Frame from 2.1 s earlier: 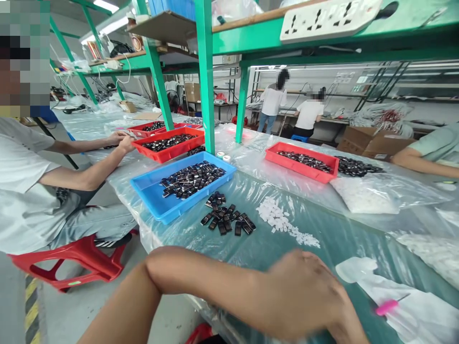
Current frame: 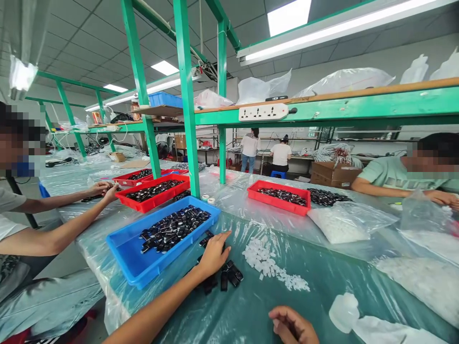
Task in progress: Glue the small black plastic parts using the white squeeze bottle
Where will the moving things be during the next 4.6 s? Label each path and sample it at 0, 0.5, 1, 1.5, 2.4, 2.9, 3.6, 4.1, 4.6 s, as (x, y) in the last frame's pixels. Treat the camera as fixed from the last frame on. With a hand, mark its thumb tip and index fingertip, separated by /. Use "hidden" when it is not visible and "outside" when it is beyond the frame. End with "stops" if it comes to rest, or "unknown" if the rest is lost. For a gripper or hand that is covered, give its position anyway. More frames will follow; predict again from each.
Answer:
left hand: (229, 247)/(232, 232) (250, 259)/(250, 235) unknown

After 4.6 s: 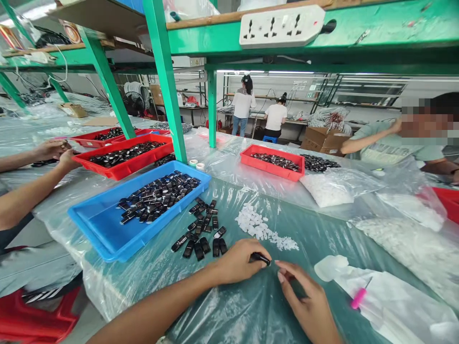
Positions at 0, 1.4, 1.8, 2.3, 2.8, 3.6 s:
small black plastic part: (260, 258) (271, 263) (273, 266) (276, 266) (270, 266) (267, 270)
left hand: (265, 263)/(272, 262) (271, 252)/(281, 257) (273, 257)/(281, 261) (274, 258)/(281, 256) (270, 249)/(276, 265) (275, 253)/(277, 272)
right hand: (281, 279)/(274, 262) (279, 279)/(278, 263) (278, 283)/(276, 267) (283, 271)/(278, 265) (275, 280)/(273, 267) (273, 282)/(268, 271)

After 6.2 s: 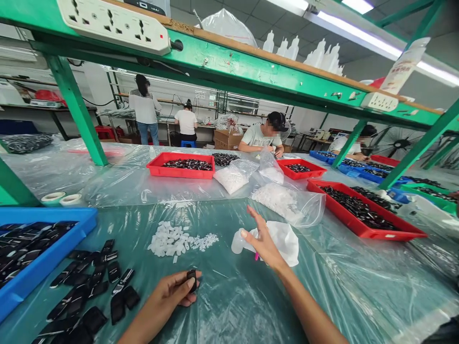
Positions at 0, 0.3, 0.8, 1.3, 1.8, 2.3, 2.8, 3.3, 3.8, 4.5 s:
small black plastic part: (191, 280) (191, 280) (193, 281) (193, 280) (193, 281) (191, 281) (194, 282) (193, 284) (190, 292) (190, 293)
pink-handled pick tool: (257, 256) (257, 256) (257, 256) (257, 256) (257, 256) (256, 255) (236, 245) stops
left hand: (194, 277)/(201, 273) (195, 277)/(201, 272) (196, 280)/(203, 273) (196, 281)/(203, 273) (198, 284)/(204, 277) (198, 286)/(205, 281) (197, 286)/(204, 277) (197, 290)/(204, 283) (195, 296)/(204, 288) (199, 299)/(206, 288)
right hand: (243, 231)/(250, 206) (239, 253)/(241, 223) (228, 250)/(231, 242) (230, 247)/(230, 242) (251, 236)/(252, 228) (254, 239)/(257, 234) (252, 230)/(254, 222) (265, 230)/(264, 225) unknown

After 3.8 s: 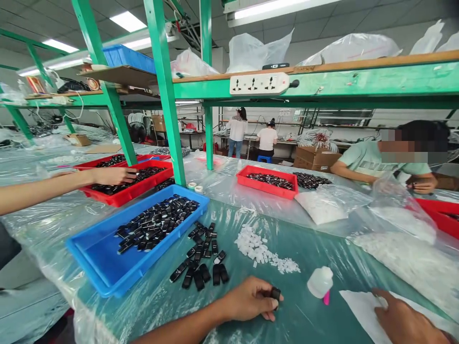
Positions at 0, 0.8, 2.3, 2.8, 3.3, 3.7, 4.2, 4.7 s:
small black plastic part: (275, 295) (274, 297) (272, 288) (271, 288) (270, 289) (271, 284) stops
white squeeze bottle: (320, 282) (320, 280) (308, 294) (311, 297) (308, 300) (308, 294) (308, 291) (308, 290)
left hand: (284, 303)/(287, 303) (286, 308)/(290, 305) (282, 300)/(283, 291) (281, 301)/(282, 290) (278, 299)/(279, 291) (279, 291)/(278, 287) stops

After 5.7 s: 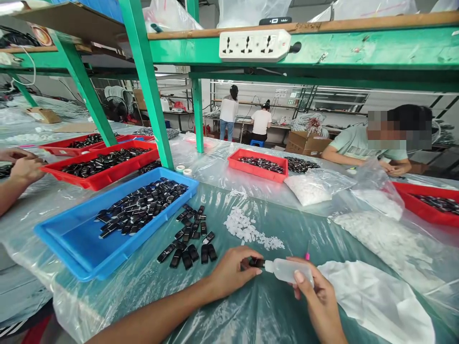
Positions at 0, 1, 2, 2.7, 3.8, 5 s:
right hand: (296, 272)/(289, 263) (295, 275)/(290, 265) (298, 269)/(292, 261) (301, 268)/(291, 261) (299, 273)/(292, 265) (305, 268)/(293, 262)

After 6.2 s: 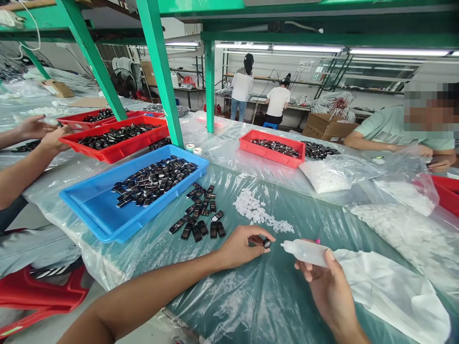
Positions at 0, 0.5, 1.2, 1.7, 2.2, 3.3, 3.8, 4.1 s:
white squeeze bottle: (307, 251) (310, 251) (306, 251) (302, 254) (302, 256) (309, 253) (330, 239) (326, 236)
right hand: (325, 249)/(304, 243) (326, 248)/(304, 241) (322, 248)/(301, 242) (313, 250)/(299, 244) (309, 256)/(301, 245) (324, 255)/(311, 244) (321, 244)/(324, 232) (316, 238)/(322, 231)

